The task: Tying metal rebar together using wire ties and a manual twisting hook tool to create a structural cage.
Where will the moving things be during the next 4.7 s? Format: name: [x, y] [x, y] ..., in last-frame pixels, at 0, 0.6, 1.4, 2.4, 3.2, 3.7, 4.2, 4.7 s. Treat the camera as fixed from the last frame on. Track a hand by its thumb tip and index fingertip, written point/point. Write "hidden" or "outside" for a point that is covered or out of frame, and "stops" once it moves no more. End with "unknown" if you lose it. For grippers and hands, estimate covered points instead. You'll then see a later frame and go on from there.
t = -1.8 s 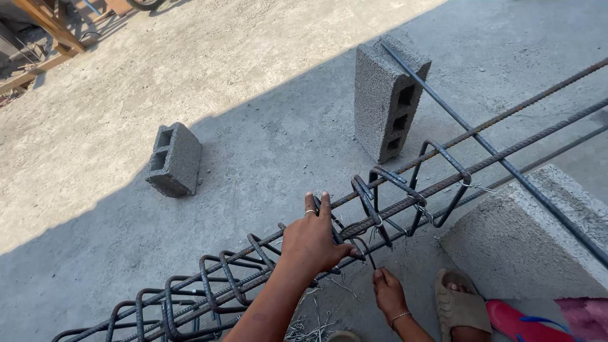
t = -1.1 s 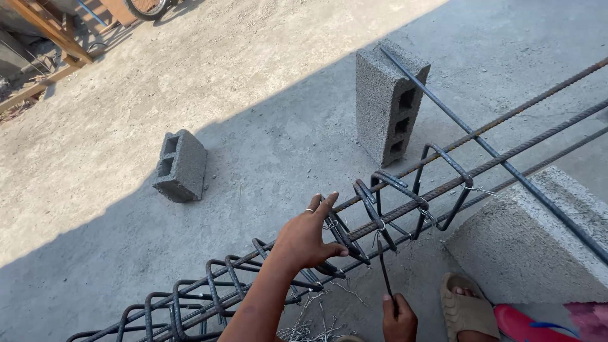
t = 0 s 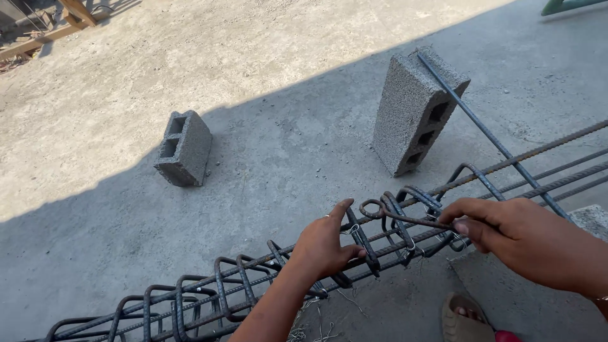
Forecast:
metal wire-twisting hook tool: [423, 222] [424, 191] [439, 226] [447, 238] [462, 295] [436, 282] [411, 273] [392, 281]
left hand: [361, 258]/[347, 202] [365, 254]/[352, 206] [371, 248]/[356, 201] [377, 246]/[354, 202] [374, 243]/[349, 201] [388, 259]/[346, 200] [378, 264]/[352, 198] [383, 273]/[356, 203]
right hand: [465, 221]/[448, 230] [451, 203]/[452, 200] [477, 229]/[472, 229] [490, 236]/[476, 235] [498, 287]/[513, 292] [469, 288]/[468, 280] [420, 283]/[412, 288] [398, 289]/[392, 293]

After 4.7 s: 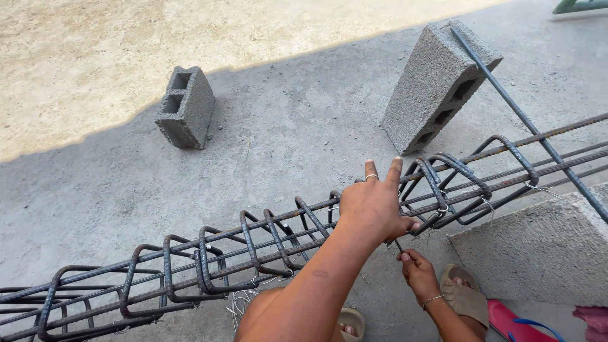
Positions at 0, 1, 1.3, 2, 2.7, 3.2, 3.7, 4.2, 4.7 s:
metal wire-twisting hook tool: [399, 247] [398, 254] [399, 261] [395, 248] [392, 248] [395, 248] [392, 242] [392, 242] [390, 248]
left hand: [418, 224]/[393, 157] [414, 230]/[395, 168] [402, 213]/[370, 159] [398, 221]/[370, 179] [394, 217]/[370, 179] [397, 218]/[368, 181] [399, 216]/[367, 182] [399, 216]/[367, 185] [399, 220]/[371, 189]
right hand: [405, 254]/[398, 258] [408, 271]/[402, 276] [399, 286]/[395, 284] [392, 254]/[390, 243] [389, 249]/[386, 259] [392, 251]/[389, 250] [395, 246]/[393, 240] [387, 242]/[394, 241] [387, 248]/[389, 247]

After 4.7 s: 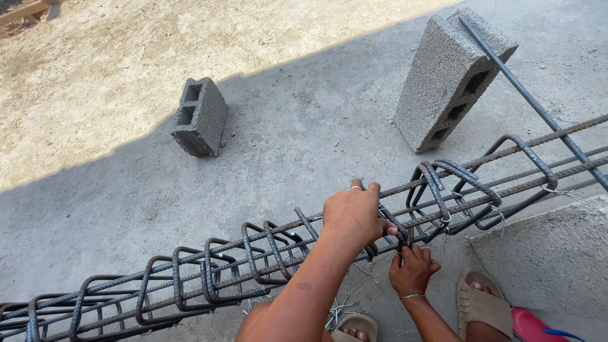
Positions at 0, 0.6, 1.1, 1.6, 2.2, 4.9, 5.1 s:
metal wire-twisting hook tool: [401, 255] [396, 255] [395, 244] [397, 255] [408, 260] hidden [580, 239]
left hand: [397, 230]/[369, 198] [412, 239]/[387, 172] [398, 256]/[416, 179] [413, 241]/[406, 171] [416, 241]/[399, 162] [389, 253]/[394, 252] [391, 257]/[396, 256]
right hand: [398, 255]/[400, 253] [390, 255]/[394, 251] [380, 261]/[395, 236] [384, 264]/[394, 243] [407, 254]/[419, 243] unknown

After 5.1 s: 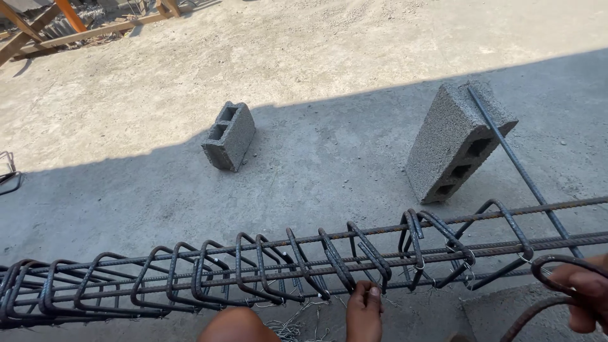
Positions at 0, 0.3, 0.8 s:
metal wire-twisting hook tool: [551, 296] [508, 200] [472, 240]
left hand: [373, 290]/[378, 291] [372, 287]/[374, 273] [372, 283]/[380, 273]
right hand: [575, 268]/[537, 277] [575, 240]/[561, 218] [514, 237]/[486, 228]

